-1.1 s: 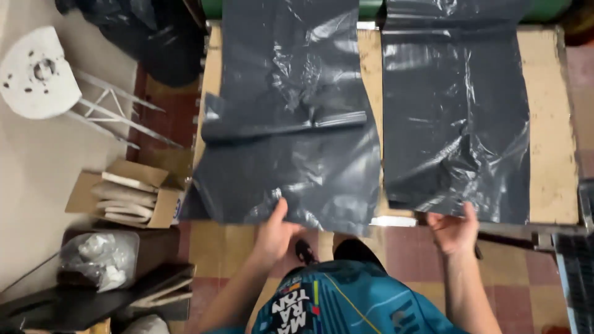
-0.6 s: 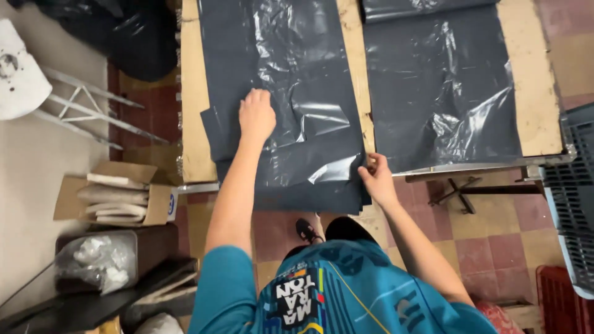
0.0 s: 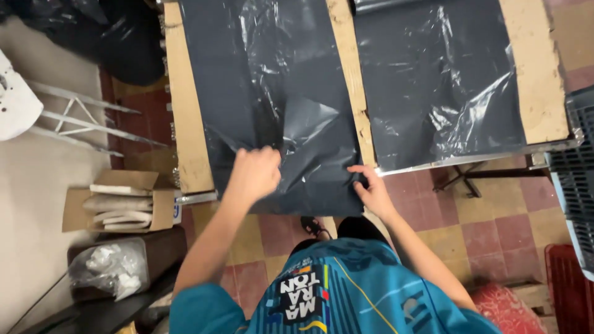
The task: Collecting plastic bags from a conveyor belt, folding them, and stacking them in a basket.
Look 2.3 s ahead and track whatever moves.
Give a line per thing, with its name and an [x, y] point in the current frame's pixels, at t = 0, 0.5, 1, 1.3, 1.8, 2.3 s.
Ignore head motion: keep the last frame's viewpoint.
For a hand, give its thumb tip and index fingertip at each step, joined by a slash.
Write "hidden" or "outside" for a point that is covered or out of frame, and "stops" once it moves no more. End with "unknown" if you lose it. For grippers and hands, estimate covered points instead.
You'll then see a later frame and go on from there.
black plastic bag bundle: [274, 97] [273, 111] [270, 102] [268, 104] [280, 140] [269, 77]
left hand: [275, 170]/[273, 165] [286, 204]/[277, 211] [226, 192]/[217, 195] [229, 191]/[219, 189] [191, 251]/[206, 225] [201, 72]/[193, 58]
right hand: [355, 183]/[348, 167] [344, 163]/[347, 166] [347, 175]/[348, 180] [343, 180]/[345, 183] [442, 202]/[435, 186] [317, 12]/[314, 13]

